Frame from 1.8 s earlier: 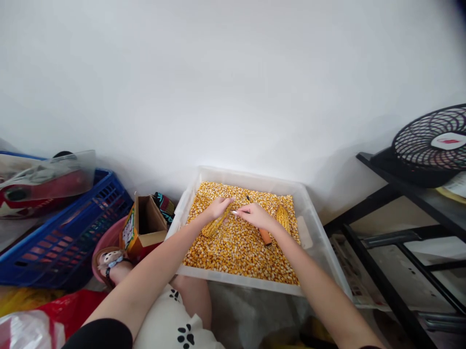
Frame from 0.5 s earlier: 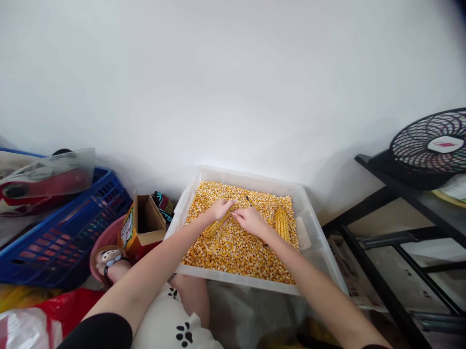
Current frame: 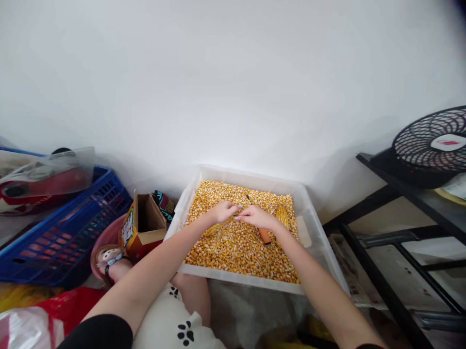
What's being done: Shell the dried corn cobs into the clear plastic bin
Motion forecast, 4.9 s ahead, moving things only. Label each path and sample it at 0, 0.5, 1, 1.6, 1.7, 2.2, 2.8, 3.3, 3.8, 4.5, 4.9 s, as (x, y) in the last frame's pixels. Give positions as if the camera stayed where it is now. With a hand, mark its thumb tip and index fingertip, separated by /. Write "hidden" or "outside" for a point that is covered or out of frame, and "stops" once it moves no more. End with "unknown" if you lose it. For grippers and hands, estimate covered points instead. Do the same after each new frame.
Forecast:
left hand: (240, 208)/(234, 219) (237, 203)/(231, 214) (234, 199)/(229, 209) (232, 197)/(225, 207) (232, 197)/(226, 208) (236, 204)/(230, 214) (237, 205)/(232, 215) (240, 215)/(234, 223) (235, 201)/(229, 213) (243, 215)/(234, 223) (230, 194)/(230, 208)
right hand: (237, 219)/(248, 225) (236, 217)/(242, 225) (237, 211)/(238, 218) (236, 210)/(240, 219) (236, 210)/(239, 220) (236, 215)/(242, 223) (238, 216)/(245, 224) (237, 226)/(246, 231) (231, 217)/(238, 226) (235, 240)/(238, 243) (238, 208)/(241, 217)

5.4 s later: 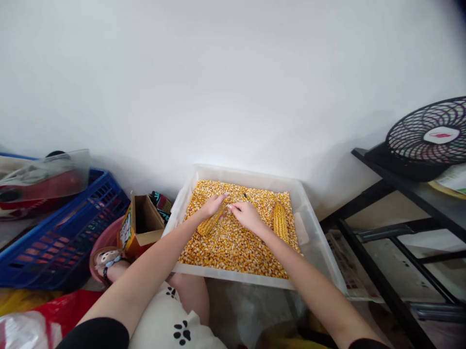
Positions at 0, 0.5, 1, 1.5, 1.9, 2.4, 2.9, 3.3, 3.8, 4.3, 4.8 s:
partly shelled dried corn cob: (213, 220) (212, 219) (214, 221) (223, 226) (213, 221) (215, 223) (218, 226) (215, 221) stops
left hand: (227, 195)/(226, 206) (227, 194)/(225, 206) (230, 198)/(225, 210) (239, 216)/(235, 223) (230, 199)/(229, 206) (234, 203)/(230, 213) (239, 210)/(233, 220) (232, 202)/(228, 212) (234, 206)/(230, 215) (230, 199)/(229, 209) (229, 198)/(230, 209)
right hand: (230, 206)/(232, 216) (231, 207)/(235, 217) (233, 210)/(238, 219) (238, 229)/(242, 233) (236, 208)/(236, 214) (236, 212)/(238, 219) (239, 232)/(241, 235) (238, 210)/(239, 216) (240, 214)/(240, 220) (236, 222)/(238, 227) (235, 207)/(236, 214)

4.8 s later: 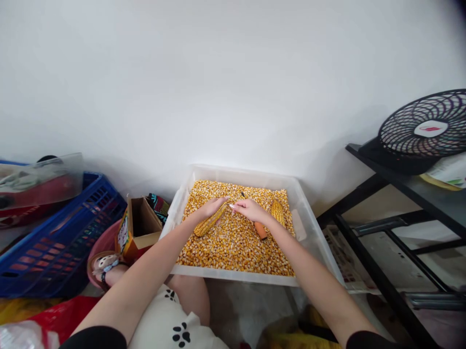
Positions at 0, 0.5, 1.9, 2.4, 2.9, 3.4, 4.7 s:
partly shelled dried corn cob: (210, 220) (210, 221) hidden (213, 209) (214, 209) hidden (210, 215)
right hand: (232, 207)/(233, 214) (227, 204)/(227, 212) (236, 206)/(239, 214) (235, 208)/(239, 216) (233, 212)/(239, 220) (231, 217)/(238, 223) (221, 223)/(224, 227)

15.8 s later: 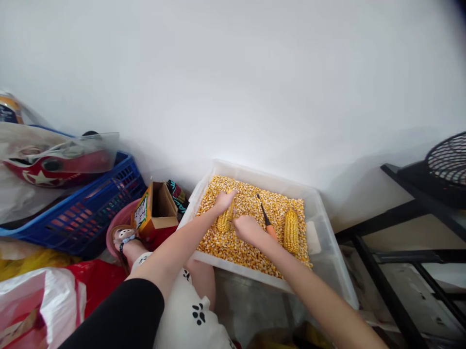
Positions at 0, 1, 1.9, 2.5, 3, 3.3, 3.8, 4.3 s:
right hand: (239, 227)/(238, 228) (239, 225)/(237, 226) (234, 220)/(238, 223) (237, 222)/(241, 224) (237, 222)/(237, 223) (236, 218)/(235, 221) stops

